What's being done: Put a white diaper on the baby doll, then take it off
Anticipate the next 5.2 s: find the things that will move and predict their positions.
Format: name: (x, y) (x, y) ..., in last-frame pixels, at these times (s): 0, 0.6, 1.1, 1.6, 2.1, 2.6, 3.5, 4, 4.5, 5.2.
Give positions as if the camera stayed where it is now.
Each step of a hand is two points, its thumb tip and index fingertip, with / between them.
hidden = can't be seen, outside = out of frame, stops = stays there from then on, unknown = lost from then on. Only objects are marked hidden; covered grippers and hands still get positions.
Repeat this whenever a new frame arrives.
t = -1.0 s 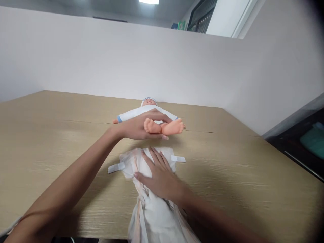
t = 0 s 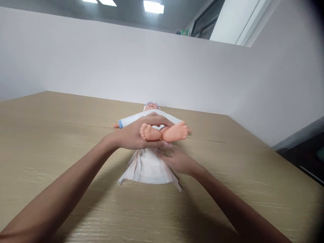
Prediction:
baby doll in white outfit: (152, 122) (155, 132) (153, 131) (153, 130) (153, 130) (153, 130) (154, 145) stops
white diaper: hidden (152, 160) (152, 160) (152, 160) (151, 153) (153, 132) (153, 152) (153, 157) stops
left hand: (170, 147)/(177, 132) (144, 168)/(150, 151) (119, 173)/(139, 167) (126, 173)/(141, 166) (142, 154)/(139, 152) (149, 115)/(144, 122) (143, 124)/(142, 124) (174, 145)/(170, 141) (174, 152)/(169, 141) (170, 150)/(172, 132)

